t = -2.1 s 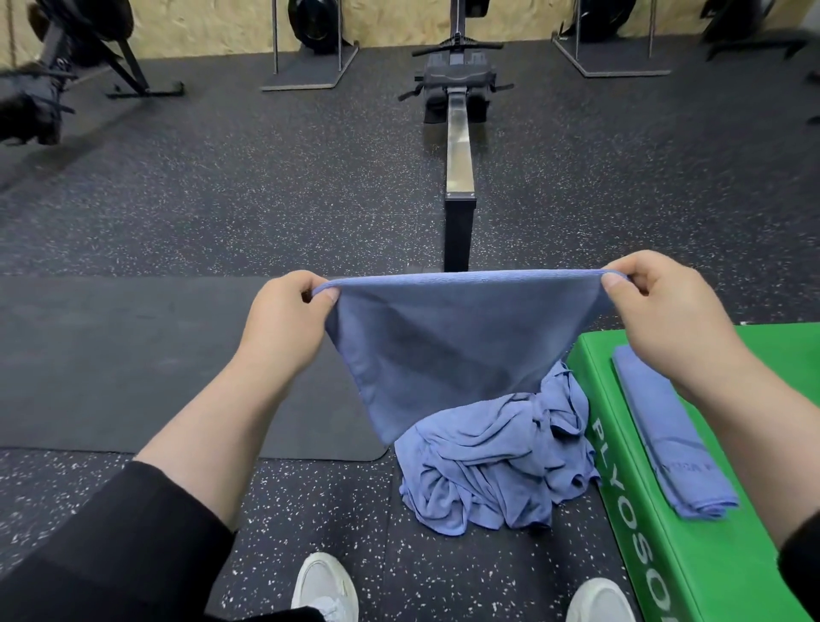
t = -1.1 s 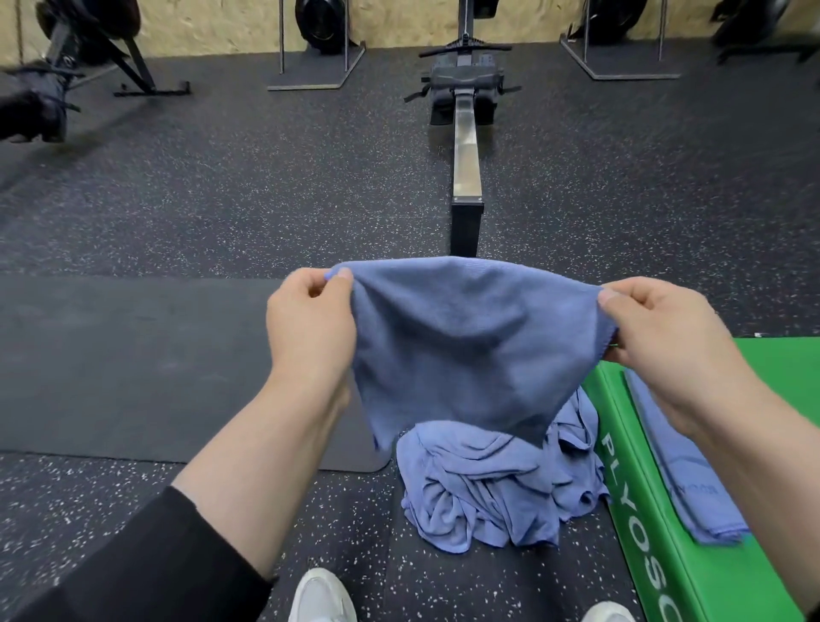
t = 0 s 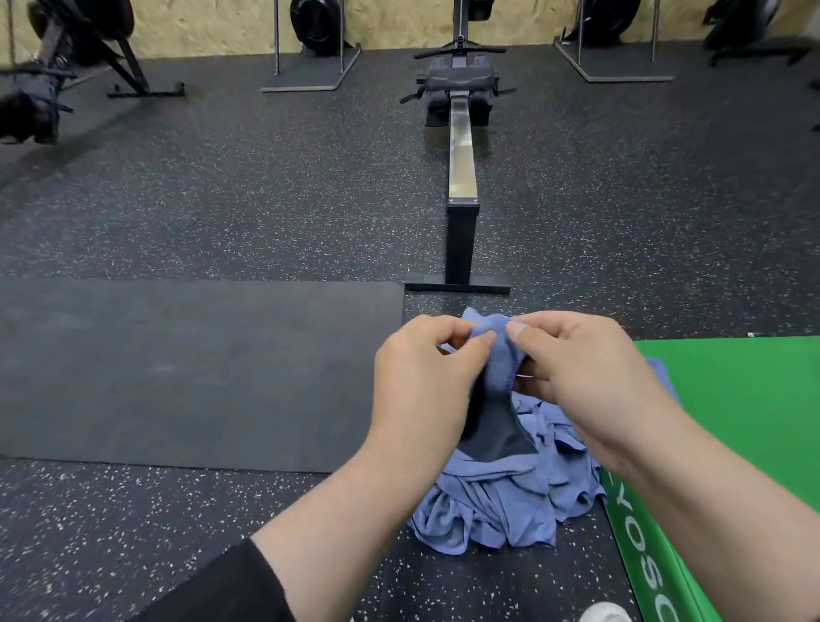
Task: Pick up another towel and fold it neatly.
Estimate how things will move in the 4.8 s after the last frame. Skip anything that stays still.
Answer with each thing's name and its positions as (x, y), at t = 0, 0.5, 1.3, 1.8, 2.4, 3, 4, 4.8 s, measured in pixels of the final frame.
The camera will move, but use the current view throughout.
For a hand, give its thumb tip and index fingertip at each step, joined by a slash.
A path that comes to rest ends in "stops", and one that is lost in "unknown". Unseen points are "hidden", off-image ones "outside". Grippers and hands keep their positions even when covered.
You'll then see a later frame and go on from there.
blue yoga towel: (491, 391) (490, 408) (499, 410) (481, 372) (469, 387) (504, 397) (442, 397) (452, 390)
left hand: (487, 331)/(489, 339) (475, 363)/(516, 357) (437, 357)/(422, 379) (415, 328)/(405, 340) (404, 321)/(428, 324) (463, 344)/(432, 364) (429, 353)/(458, 350) (469, 306)/(467, 298)
right hand: (514, 330)/(490, 341) (515, 341)/(492, 339) (553, 337)/(535, 344) (556, 321)/(542, 331) (527, 334)/(525, 329) (515, 336)/(509, 338) (465, 377)/(438, 350) (464, 365)/(452, 354)

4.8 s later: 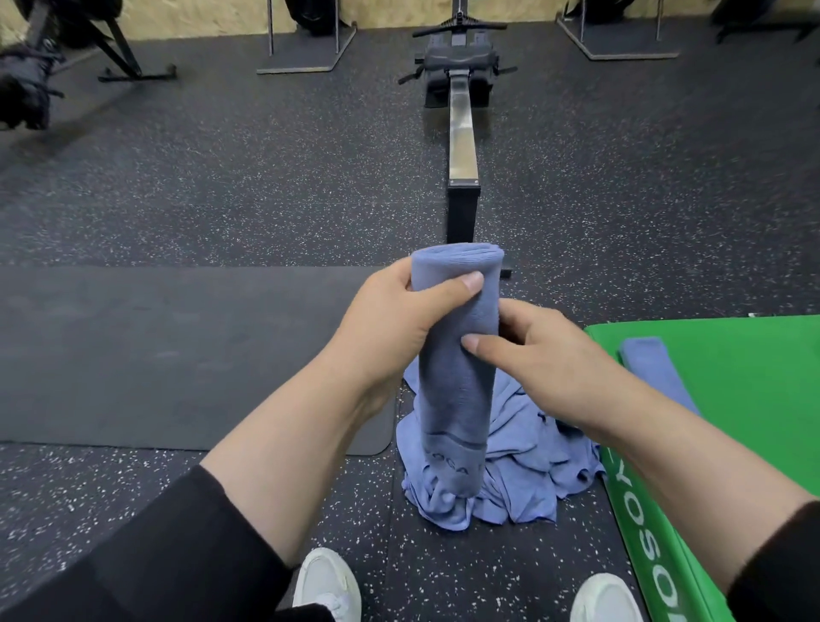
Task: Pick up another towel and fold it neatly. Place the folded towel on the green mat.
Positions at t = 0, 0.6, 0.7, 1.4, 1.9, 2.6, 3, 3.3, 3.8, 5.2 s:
blue yoga towel: (456, 365) (442, 352) (439, 346) (474, 336) (684, 304) (709, 403) (704, 414) (678, 423) stops
blue yoga towel: hidden hidden hidden hidden hidden hidden hidden hidden (519, 392) (502, 381)
left hand: (473, 280)/(471, 272) (438, 262)/(439, 265) (430, 260)/(430, 260) (430, 221)/(427, 225) (607, 222)/(597, 215) (684, 333)/(675, 324) (689, 407)/(691, 390) (683, 441)/(680, 425) (517, 410)/(507, 409) (477, 353)/(478, 356)
right hand: (467, 340)/(456, 329) (457, 349)/(454, 361) (457, 344)/(465, 367) (501, 407)/(491, 393) (778, 394)/(754, 362) (746, 476)/(751, 442) (717, 482)/(726, 449) (706, 466)/(707, 465) (585, 396)/(576, 384) (527, 340)/(515, 335)

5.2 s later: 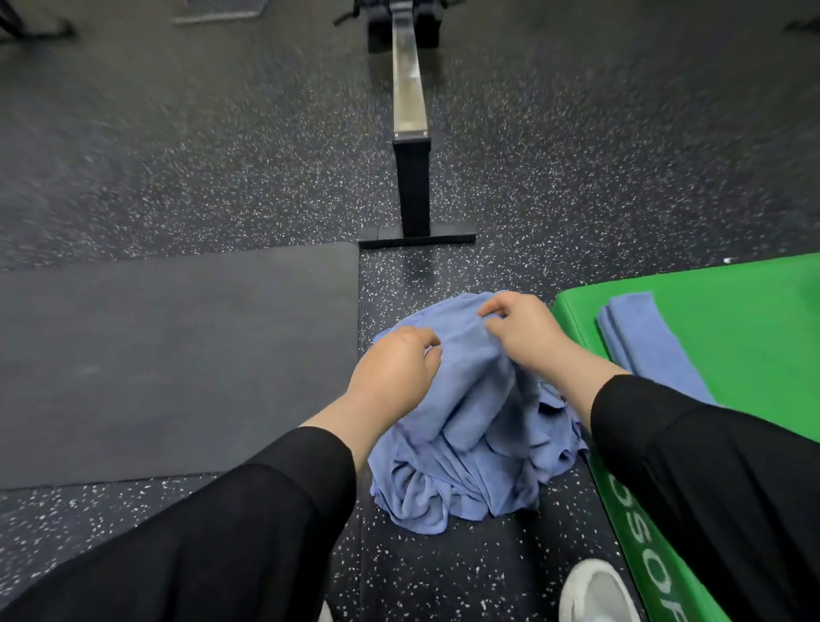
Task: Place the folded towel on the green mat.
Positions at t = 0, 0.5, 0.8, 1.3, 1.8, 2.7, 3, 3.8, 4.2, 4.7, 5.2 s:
blue yoga towel: (468, 372) (526, 444) (476, 538) (462, 442) (459, 443) (466, 434) (456, 408) (414, 400) (468, 462) (394, 410) (464, 465)
left hand: (432, 346)/(435, 347) (408, 284)/(404, 203) (463, 383)/(459, 376) (429, 362)/(414, 387) (429, 306)/(395, 368) (395, 346)/(388, 375) (307, 228)/(320, 271) (307, 219)/(325, 244) (461, 319)/(453, 340) (230, 194)/(242, 240) (463, 330)/(465, 294)
right hand: (492, 321)/(479, 316) (519, 295)/(482, 270) (496, 338)/(451, 334) (514, 291)/(485, 286) (489, 299)/(495, 328) (505, 280)/(501, 295) (468, 351)/(498, 346) (518, 271)/(498, 289) (464, 320)/(464, 334) (463, 316)/(515, 360) (460, 318)/(440, 343)

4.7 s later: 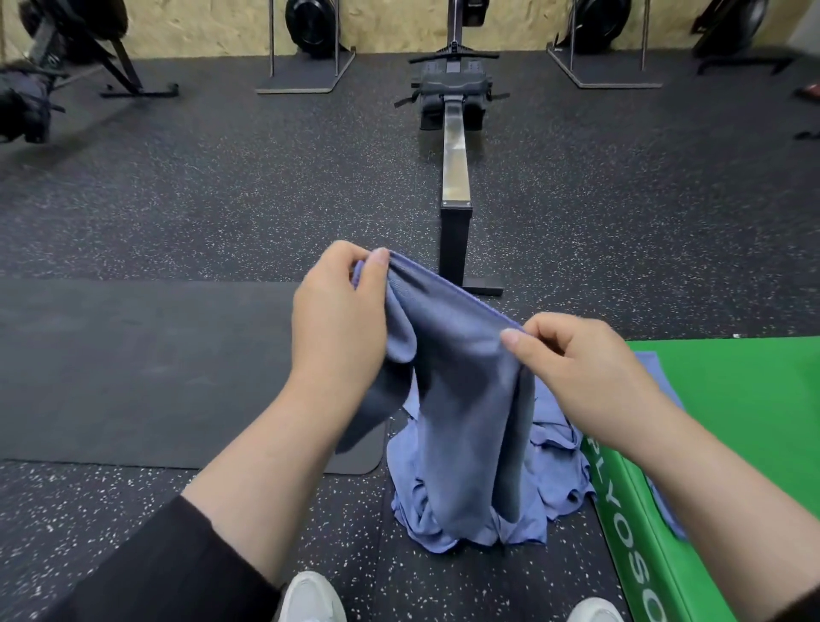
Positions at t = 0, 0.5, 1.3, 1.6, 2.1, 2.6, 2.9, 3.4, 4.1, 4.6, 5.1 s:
blue yoga towel: (455, 391) (499, 430) (487, 413) (492, 440) (473, 396) (486, 447) (471, 421) (507, 412) (467, 394) (466, 418) (470, 376)
left hand: (377, 250)/(378, 276) (505, 343)/(506, 323) (470, 318)/(486, 290) (489, 338)/(506, 334) (414, 276)/(408, 299) (494, 351)/(499, 357) (441, 296)/(443, 317) (473, 318)/(485, 295) (412, 293)/(417, 317) (437, 294)/(440, 273) (478, 326)/(481, 306)
right hand: (504, 336)/(536, 369) (502, 338)/(488, 352) (502, 326)/(514, 363) (509, 337)/(502, 360) (501, 347)/(515, 368) (497, 351)/(497, 364) (495, 366)/(509, 378) (515, 332)/(507, 347) (508, 337)/(559, 370) (512, 343)/(488, 366) (511, 341)/(476, 335)

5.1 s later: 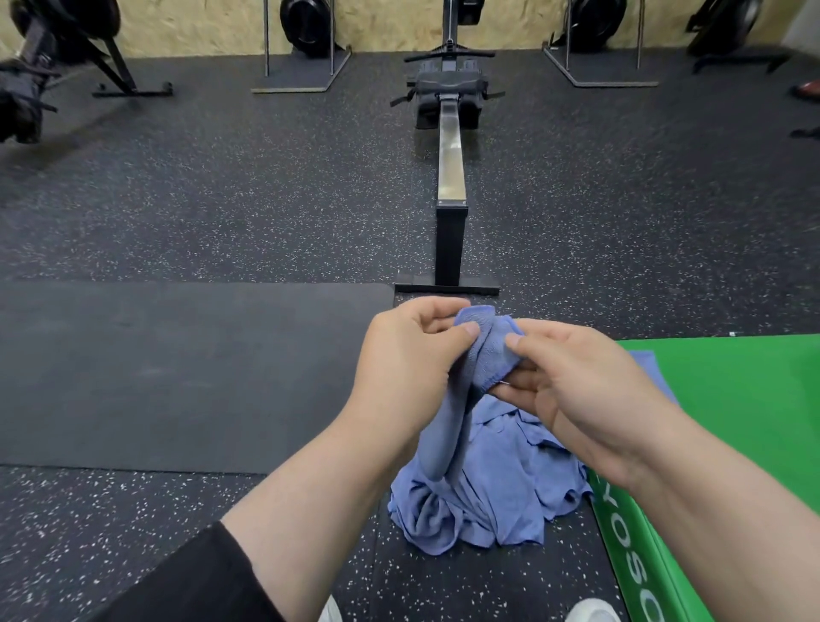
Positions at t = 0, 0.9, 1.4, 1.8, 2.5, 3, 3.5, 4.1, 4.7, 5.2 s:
blue yoga towel: (464, 378) (478, 412) (484, 432) (489, 390) (633, 451) (481, 415) (460, 405) (458, 390) (463, 379) (431, 410)
left hand: (472, 328)/(474, 307) (460, 343)/(492, 315) (431, 370)/(424, 369) (328, 365)/(331, 369) (445, 399)/(443, 387) (459, 445)/(453, 405) (342, 349)/(329, 364) (319, 326)/(295, 349) (291, 299)/(287, 324) (387, 275)/(390, 290)
right hand: (505, 343)/(469, 336) (512, 349)/(482, 355) (568, 323)/(538, 329) (614, 328)/(582, 328) (598, 347)/(567, 355) (568, 324)/(533, 327) (601, 324)/(577, 329) (640, 307)/(633, 310) (636, 320)/(630, 321) (586, 376)/(582, 366)

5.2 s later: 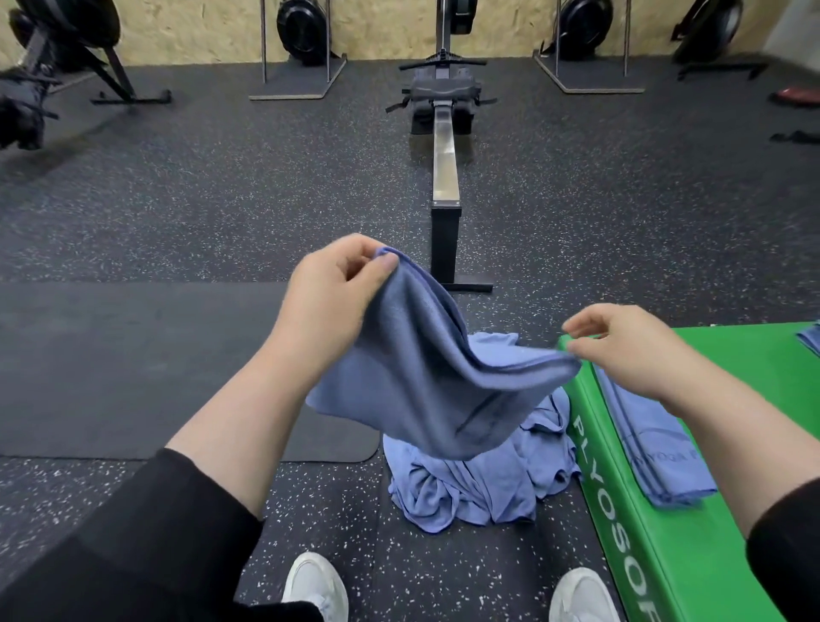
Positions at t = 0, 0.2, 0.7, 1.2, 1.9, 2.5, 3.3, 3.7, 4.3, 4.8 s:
blue yoga towel: (429, 372) (419, 392) (475, 394) (461, 349) (450, 343) (450, 377) (459, 384) (464, 375) (471, 382) (476, 389)
left hand: (390, 256)/(393, 269) (465, 292)/(464, 306) (455, 373)/(438, 369) (344, 337)/(346, 344) (328, 280)/(313, 304) (372, 284)/(370, 299) (468, 313)/(473, 326) (475, 339)/(485, 353) (446, 350)/(453, 331) (425, 336)/(400, 351)
right hand: (565, 348)/(562, 339) (481, 347)/(476, 301) (487, 286)/(476, 295) (556, 280)/(546, 292) (592, 278)/(574, 282) (543, 313)/(542, 330) (479, 321)/(446, 326) (478, 310)/(460, 325) (500, 328)/(478, 329) (521, 326)/(520, 333)

